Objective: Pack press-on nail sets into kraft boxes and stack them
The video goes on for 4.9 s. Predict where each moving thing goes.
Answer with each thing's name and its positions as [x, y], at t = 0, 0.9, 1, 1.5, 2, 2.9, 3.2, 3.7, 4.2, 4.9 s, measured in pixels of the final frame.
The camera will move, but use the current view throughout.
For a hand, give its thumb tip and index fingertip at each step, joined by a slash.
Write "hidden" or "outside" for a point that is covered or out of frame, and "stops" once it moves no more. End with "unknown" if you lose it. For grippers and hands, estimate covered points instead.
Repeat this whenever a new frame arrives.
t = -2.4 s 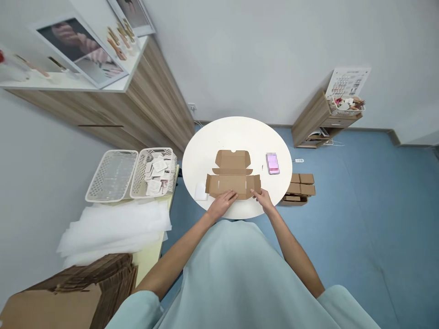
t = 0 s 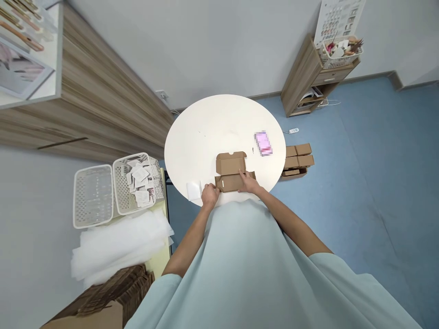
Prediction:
white foam-wrapped packet: [193, 190] [193, 190] [193, 190] [193, 190] [193, 190] [194, 188] [194, 187] [203, 190] [228, 183] [234, 182]
left hand: [216, 188]/[216, 188] [223, 188]/[222, 188] [223, 189]/[222, 189] [221, 188]/[222, 188] [223, 190]/[222, 190] [200, 189]/[193, 191] [199, 191]/[187, 192] [200, 194]/[195, 196] [228, 186]/[223, 188] [230, 186]/[228, 182]
right hand: [238, 193]/[238, 169] [238, 193]/[237, 170] [240, 189]/[239, 170] [255, 181]/[255, 183] [245, 179]/[245, 180] [247, 178]/[250, 182] [253, 179]/[253, 183] [244, 182]/[244, 185] [234, 186]/[237, 183] [241, 186]/[238, 180]

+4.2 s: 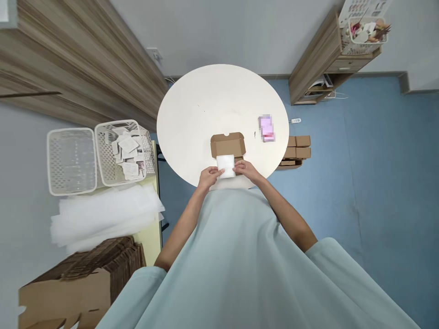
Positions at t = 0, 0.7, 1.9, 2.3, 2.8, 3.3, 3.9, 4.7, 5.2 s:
kraft cardboard box: [228, 154] [228, 154] [232, 154] [233, 160] [232, 161] [233, 166] [233, 165] [235, 168] [235, 171]
white foam-wrapped packet: [226, 165] [231, 166] [232, 158] hidden hidden hidden hidden hidden hidden
left hand: [226, 168]/[220, 170] [227, 169]/[224, 164] [218, 152]/[210, 137] [223, 168]/[217, 152] [218, 172]/[220, 164] [222, 180]/[222, 173] [221, 176]/[220, 170] [221, 170]/[219, 169] [225, 174]/[221, 168]
right hand: [232, 169]/[235, 167] [238, 170]/[236, 164] [242, 147]/[249, 134] [244, 167]/[245, 151] [248, 173]/[246, 165] [247, 178]/[245, 175] [247, 176]/[245, 176] [249, 167]/[248, 173] [248, 169]/[246, 165]

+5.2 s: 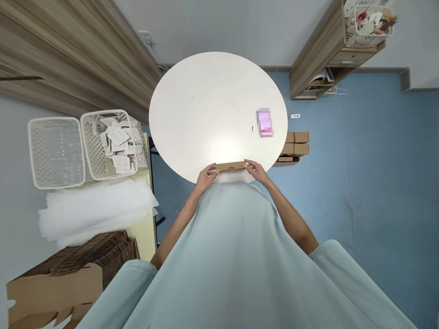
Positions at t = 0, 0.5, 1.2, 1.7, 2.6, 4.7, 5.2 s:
kraft cardboard box: [230, 166] [230, 167] [230, 171] [237, 177] [296, 182] [286, 145] [286, 148]
left hand: [220, 170]/[216, 163] [221, 172]/[217, 165] [220, 179]/[216, 172] [233, 186]/[230, 182] [293, 189]/[287, 184] [286, 145]/[281, 143] [326, 142]/[321, 142]
right hand: [244, 165]/[243, 160] [243, 165]/[242, 161] [244, 173]/[243, 169] [251, 182]/[250, 180] [316, 193]/[311, 190] unknown

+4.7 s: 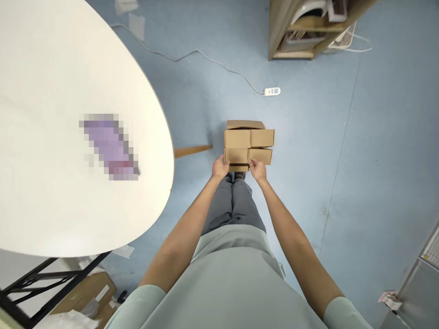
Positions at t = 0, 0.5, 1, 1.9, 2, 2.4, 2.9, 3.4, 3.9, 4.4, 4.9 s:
left hand: [228, 162]/[224, 155] [238, 223]/[237, 210] outside/[162, 310] unknown

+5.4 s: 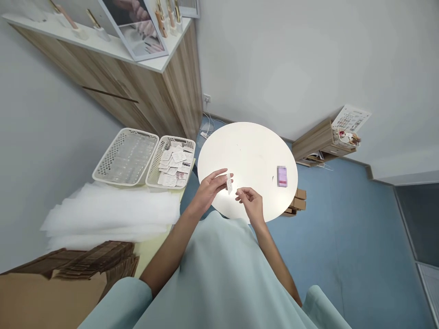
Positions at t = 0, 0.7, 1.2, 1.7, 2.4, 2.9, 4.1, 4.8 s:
press-on nail card: [229, 184] [224, 181] [228, 183] [227, 186] [231, 189] [227, 182] [225, 184] [220, 188]
left hand: [227, 176]/[229, 170] [213, 173]/[214, 170] [222, 187]/[221, 178] [223, 181]/[220, 173] [234, 192]/[238, 184] [235, 191]/[227, 176] [225, 181]/[234, 182] [215, 187]/[211, 185]
right hand: [236, 190]/[236, 193] [231, 184]/[231, 190] [236, 172]/[235, 177] [234, 175]/[233, 178] [250, 179]/[247, 183] [242, 181]/[243, 185] [227, 194]/[240, 167] [221, 194]/[222, 173]

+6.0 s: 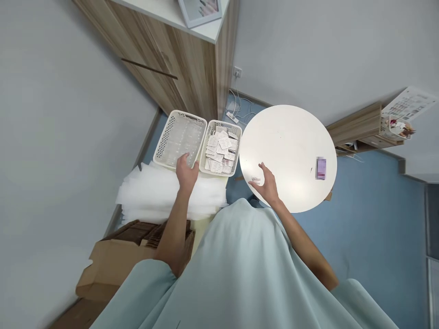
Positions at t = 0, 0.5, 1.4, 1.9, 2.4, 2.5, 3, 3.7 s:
clear plastic case: hidden hidden [167, 141] [260, 163] [307, 180] [311, 182] [319, 189] [313, 192]
left hand: [197, 161]/[190, 152] [181, 144]/[170, 135] [184, 139]/[168, 132] [261, 172]/[246, 150] [307, 190]/[315, 171] [311, 192]/[322, 172] [319, 201]/[329, 177] [315, 202]/[299, 170]
right hand: [250, 180]/[260, 161] [242, 185]/[252, 168] [252, 187]/[264, 169] [271, 184]/[283, 159] [307, 188]/[306, 168] [311, 189]/[307, 171] [323, 198]/[311, 178] [320, 207]/[312, 184]

